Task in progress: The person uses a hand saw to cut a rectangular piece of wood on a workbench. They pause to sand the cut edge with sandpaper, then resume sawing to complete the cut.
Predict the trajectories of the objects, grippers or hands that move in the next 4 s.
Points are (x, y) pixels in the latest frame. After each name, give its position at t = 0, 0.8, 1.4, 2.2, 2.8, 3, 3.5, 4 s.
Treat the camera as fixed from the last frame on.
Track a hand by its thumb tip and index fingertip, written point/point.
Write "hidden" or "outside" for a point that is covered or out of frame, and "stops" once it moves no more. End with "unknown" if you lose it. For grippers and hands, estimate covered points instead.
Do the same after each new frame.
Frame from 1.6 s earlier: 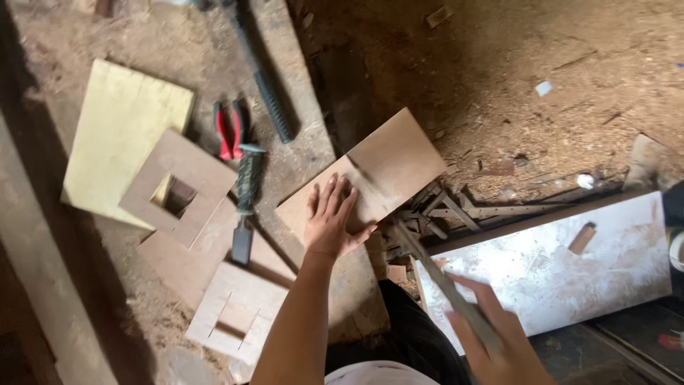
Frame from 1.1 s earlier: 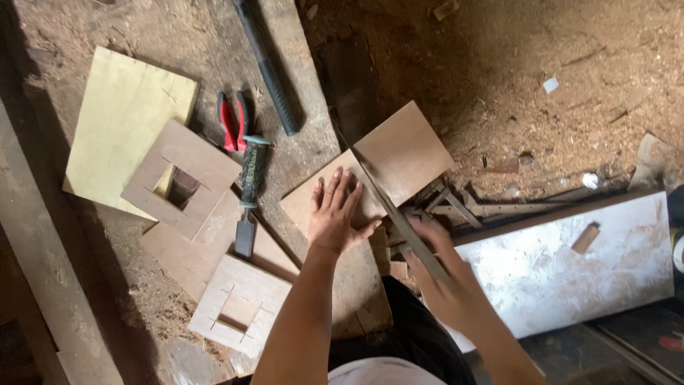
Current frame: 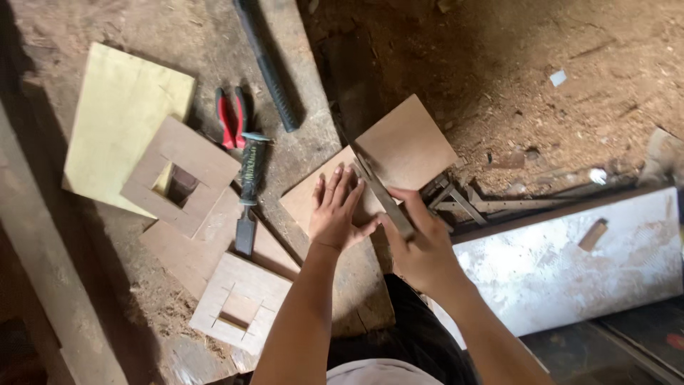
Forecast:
hand saw: (370, 180) (389, 198) (381, 187) (432, 241) (411, 219) (404, 211) (419, 242) (402, 202)
right hand: (387, 227)/(391, 203) (410, 255)/(412, 229) (405, 245)/(409, 217) (463, 303)/(467, 267) (452, 288)/(455, 256) (440, 278)/(444, 249) (452, 315)/(458, 283) (435, 268)/(436, 242)

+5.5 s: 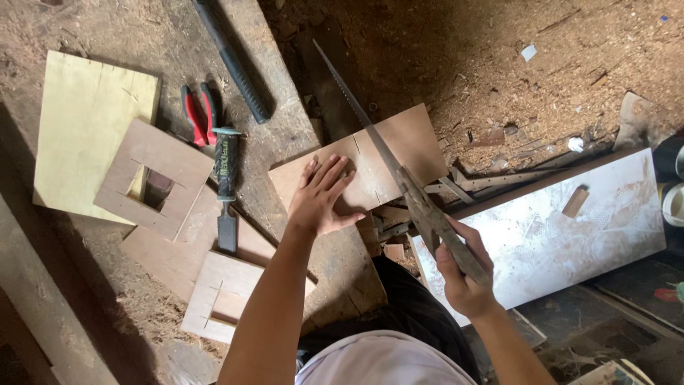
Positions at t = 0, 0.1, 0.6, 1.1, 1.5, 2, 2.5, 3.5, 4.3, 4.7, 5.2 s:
hand saw: (390, 160) (387, 170) (388, 172) (370, 172) (363, 170) (358, 153) (369, 168) (359, 151) (362, 150) (390, 150) (428, 168)
rectangular plywood board with saw cuts: (360, 168) (359, 169) (353, 162) (349, 158) (349, 158) (349, 162) (352, 169) (353, 164) (352, 162) (353, 156) (348, 160)
left hand: (363, 222)/(354, 170) (362, 223)/(354, 171) (355, 218)/(346, 167) (351, 215)/(342, 165) (352, 214)/(342, 164) (354, 217)/(348, 162) (355, 220)/(354, 170) (354, 218)/(353, 168) (355, 216)/(352, 165) (356, 208)/(349, 157) (352, 199)/(334, 151)
right hand: (441, 249)/(443, 223) (435, 254)/(435, 226) (429, 252)/(432, 224) (414, 250)/(416, 221) (404, 253)/(409, 220) (397, 225)/(400, 195) (407, 254)/(412, 219) (394, 223)/(398, 194) (390, 214)/(389, 190) (398, 210)/(401, 182) (433, 244)/(448, 220)

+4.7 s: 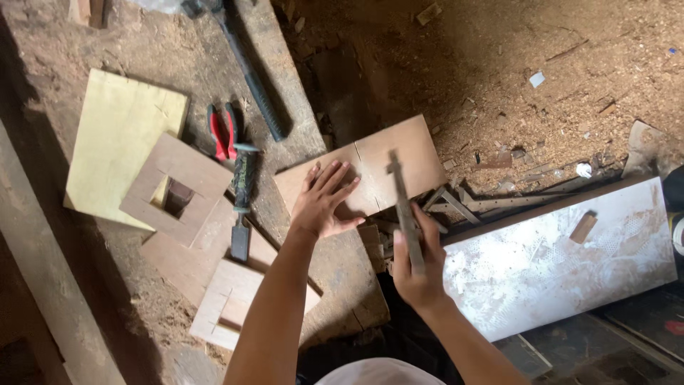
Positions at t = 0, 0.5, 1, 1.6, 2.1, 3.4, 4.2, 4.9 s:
hand saw: (398, 176) (433, 192) (427, 185) (490, 138) (449, 76) (134, 50) stops
rectangular plywood board with saw cuts: (362, 176) (357, 181) (347, 182) (352, 177) (347, 171) (295, 150) (296, 207) (275, 230)
folded dark red sandpaper: hidden hidden hidden hidden hidden hidden (204, 156) (191, 152)
left hand: (363, 226)/(359, 178) (360, 218)/(345, 171) (359, 217)/(314, 178) (370, 202)/(318, 176) (359, 190)/(308, 175) (316, 174)/(281, 202) (277, 220)/(286, 247) (251, 258)/(281, 276)
right hand: (403, 231)/(407, 204) (437, 265)/(451, 242) (442, 242)/(453, 216) (505, 188)/(506, 159) (483, 154)/(487, 126) (272, 116)/(231, 114) (211, 164)/(195, 154) (190, 146)/(175, 137)

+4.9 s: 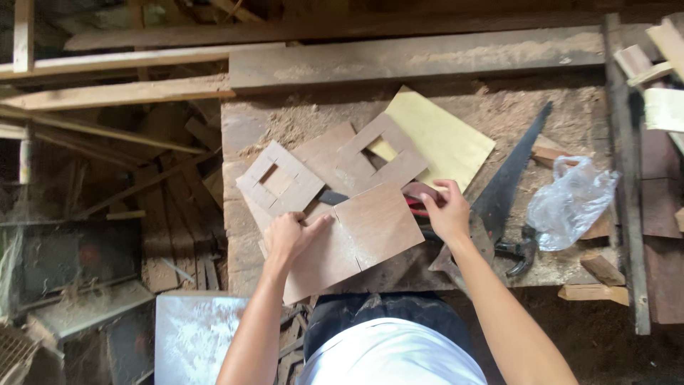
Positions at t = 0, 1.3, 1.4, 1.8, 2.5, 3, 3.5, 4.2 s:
rectangular plywood board with saw cuts: (345, 240) (376, 219) (375, 221) (376, 219) (388, 200) (388, 205) (388, 208) (399, 207)
folded dark red sandpaper: (420, 192) (425, 213) (424, 214) (429, 214) (409, 196) (405, 200) (399, 203) (410, 203)
left hand: (331, 220)/(307, 228) (370, 214)/(345, 183) (363, 205)/(344, 182) (375, 218)/(352, 199) (381, 210)/(370, 206) (385, 210)/(378, 209) (386, 212)/(379, 212) (393, 208)/(391, 189)
right hand: (425, 195)/(435, 185) (430, 226)/(431, 217) (429, 227)/(429, 218) (425, 232)/(430, 206) (411, 205)/(421, 201) (410, 207)/(418, 204) (405, 213)/(412, 211) (416, 211)/(416, 202)

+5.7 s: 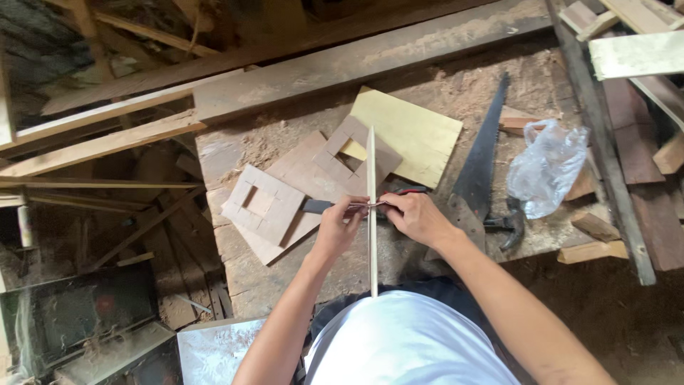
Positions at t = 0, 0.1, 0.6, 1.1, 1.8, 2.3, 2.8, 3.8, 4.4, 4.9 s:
rectangular plywood board with saw cuts: (373, 211) (371, 213) (356, 198) (365, 192) (365, 194) (366, 196) (380, 213) (374, 195) (366, 182) (370, 201)
folded dark red sandpaper: (371, 205) (366, 207) (357, 193) (363, 178) (372, 192) (377, 199) (394, 230) (379, 184) (372, 187) (386, 216)
left hand: (362, 211)/(363, 198) (364, 213)/(358, 194) (357, 212)/(347, 202) (362, 197)/(350, 190) (361, 198)/(353, 183) (366, 203)/(356, 198) (366, 212)/(365, 216) (366, 199)/(364, 199) (355, 192)/(353, 190) (367, 199)/(361, 195)
right hand: (384, 213)/(379, 202) (385, 213)/(378, 203) (369, 203)/(373, 203) (377, 195)/(381, 195) (379, 204)/(382, 201) (375, 199)/(382, 185) (381, 202)/(392, 204) (385, 212)/(401, 208) (384, 211)/(389, 213) (368, 187)/(388, 184)

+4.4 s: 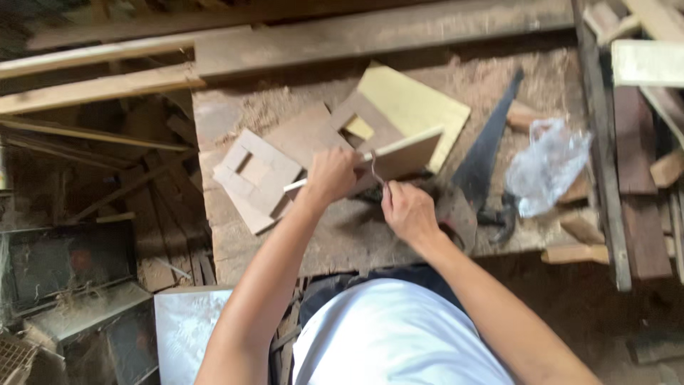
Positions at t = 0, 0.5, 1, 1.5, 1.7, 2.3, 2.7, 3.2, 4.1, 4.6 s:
rectangular plywood board with saw cuts: (369, 166) (371, 186) (377, 200) (380, 199) (380, 191) (377, 176) (378, 170) (375, 172) (382, 186) (382, 180)
folded dark red sandpaper: (376, 171) (386, 202) (388, 217) (391, 202) (387, 197) (385, 162) (390, 173) (386, 167) (390, 183) (389, 162)
left hand: (357, 174)/(355, 172) (368, 184)/(362, 179) (368, 198)/(366, 204) (366, 200)/(362, 206) (367, 191)/(362, 193) (364, 170)/(366, 165) (367, 168)/(374, 153) (368, 171)/(372, 159) (373, 189)/(368, 191) (369, 183)/(367, 183)
right hand: (384, 197)/(390, 199) (372, 170)/(392, 170) (388, 193)/(399, 199) (389, 170)/(389, 192) (391, 172)/(406, 182) (388, 177)/(392, 181) (391, 191)/(397, 196) (384, 173)/(395, 175) (397, 143)/(400, 154) (384, 196)/(395, 194)

